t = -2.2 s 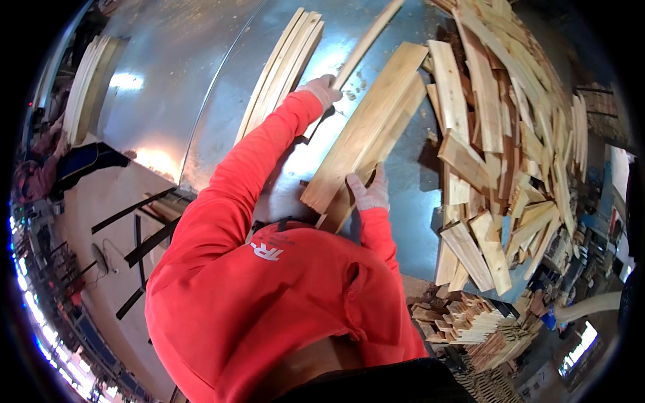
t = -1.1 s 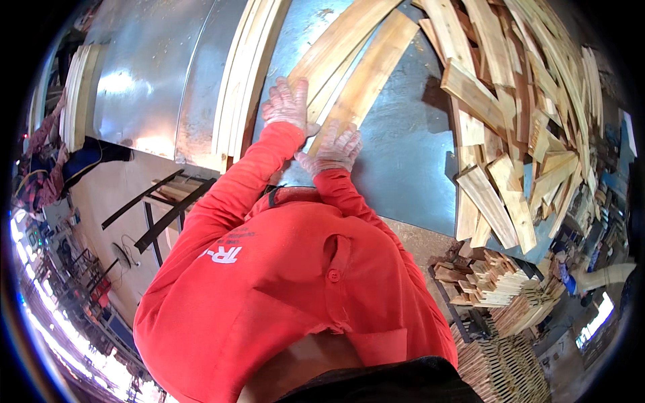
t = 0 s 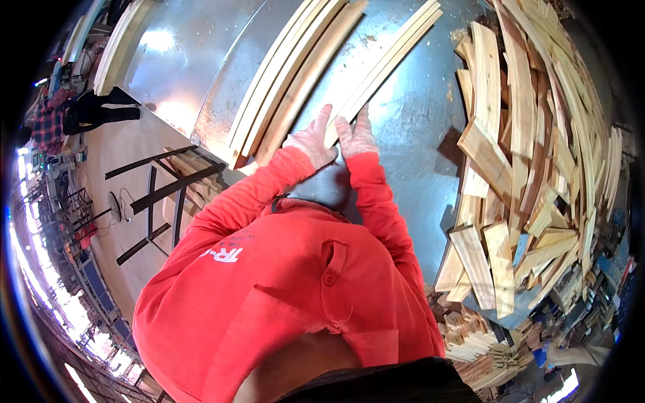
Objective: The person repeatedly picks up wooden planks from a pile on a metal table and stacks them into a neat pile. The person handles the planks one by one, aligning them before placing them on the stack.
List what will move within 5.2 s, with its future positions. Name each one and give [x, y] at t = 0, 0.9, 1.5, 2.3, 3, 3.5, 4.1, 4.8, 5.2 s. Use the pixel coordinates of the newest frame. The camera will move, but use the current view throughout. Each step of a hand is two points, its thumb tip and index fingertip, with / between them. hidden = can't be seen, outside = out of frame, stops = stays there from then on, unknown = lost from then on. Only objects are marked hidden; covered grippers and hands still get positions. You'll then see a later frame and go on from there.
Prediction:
bundle of wooden planks: [279, 71] [279, 71] [279, 71] [279, 71] [307, 69] [315, 69] [318, 69] [314, 76] [307, 52]
tan wooden plank: [307, 81] [307, 81] [307, 81] [331, 53] hidden hidden hidden hidden hidden
long wide yellowish plank: [378, 65] [334, 30] outside hidden hidden hidden hidden hidden hidden
knotty tan wooden plank: [388, 73] [403, 101] [426, 109] [402, 97] hidden hidden hidden hidden hidden
left hand: [335, 149]/[323, 105] [300, 98]/[296, 73] outside [316, 116]/[310, 75] [259, 66]/[239, 39] [209, 59]/[206, 44] [248, 63]/[253, 51] [287, 63]/[285, 56] [298, 65]/[271, 35]
right hand: [335, 120]/[368, 103] [386, 138]/[382, 130] [395, 152]/[395, 147] [378, 124]/[386, 124] [285, 99]/[317, 95] [282, 100]/[300, 94] [286, 98]/[335, 79] [290, 104]/[328, 80] [301, 90]/[317, 82]

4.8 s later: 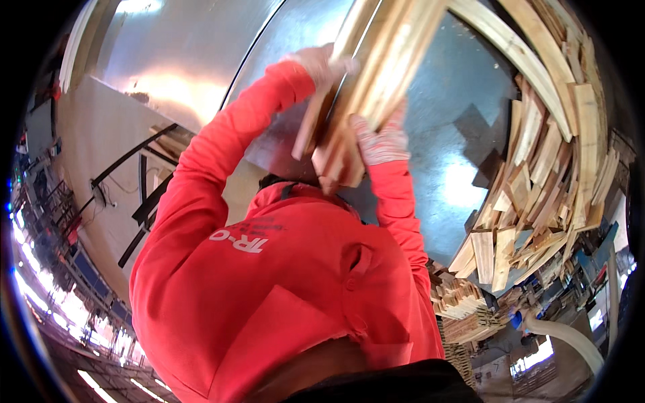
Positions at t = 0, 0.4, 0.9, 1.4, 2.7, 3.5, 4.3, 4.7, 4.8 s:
bundle of wooden planks: [368, 76] [365, 43] [355, 64] [329, 18] [153, 36] stops
pair of tan wooden planks: hidden hidden hidden hidden [565, 119] [481, 74] [401, 87] [407, 75] [428, 88]
smooth tan wooden plank: hidden hidden hidden hidden hidden [585, 124] [578, 84] [517, 57] [437, 51]
left hand: [360, 72]/[345, 52] [368, 73]/[332, 22] [336, 62]/[307, 53] [325, 78]/[277, 33] [483, 139]/[478, 125] [461, 97]/[459, 99] [407, 109]/[406, 101] [407, 95]/[410, 90] [415, 90]/[418, 84]
right hand: [357, 121]/[399, 98] [372, 107]/[379, 90] [356, 121]/[383, 92] [302, 141]/[305, 102] [554, 135]/[572, 119] [476, 151]/[520, 132] [536, 68]/[566, 82] [494, 102]/[522, 95] [435, 148]/[457, 111]

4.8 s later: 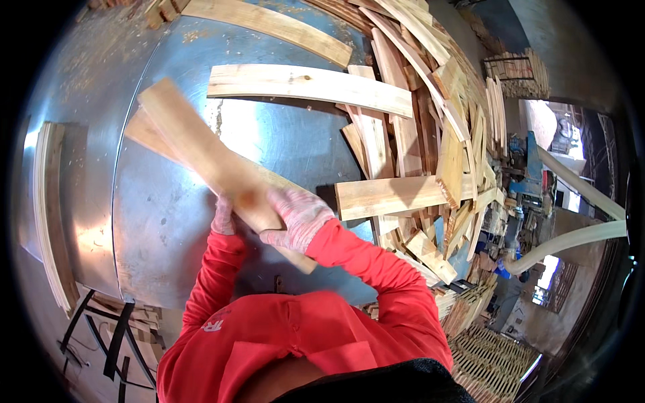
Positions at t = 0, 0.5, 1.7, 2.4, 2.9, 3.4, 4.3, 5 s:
pair of tan wooden planks: [242, 181] [189, 157] [102, 186] [134, 151] hidden hidden hidden hidden
smooth tan wooden plank: [212, 159] [228, 164] [127, 230] [133, 172] hidden hidden hidden hidden
whitish knotty wooden plank: [312, 86] [312, 86] [266, 84] [273, 137] [266, 99] [200, 157] [79, 220] [98, 255]
light wooden plank with dark knots: [403, 194] [403, 194] [403, 194] [403, 194] [403, 194] [403, 194] [313, 201] [232, 216]
orange-tan wooden plank: hidden hidden [404, 204] [404, 204] [404, 204] [404, 204] [404, 204] [384, 206]
left hand: [229, 193]/[234, 182] [242, 187]/[231, 181] [137, 229]/[120, 215] [150, 241]/[130, 229] outside [170, 141]/[180, 114] [88, 252]/[78, 249] [234, 257]/[230, 243]
right hand: [268, 233]/[274, 186] [442, 119]/[456, 111] [316, 118]/[319, 111] [299, 171]/[312, 154] [302, 193]/[314, 171] [295, 214]/[296, 189] [291, 233]/[266, 207] [387, 233]/[390, 188]

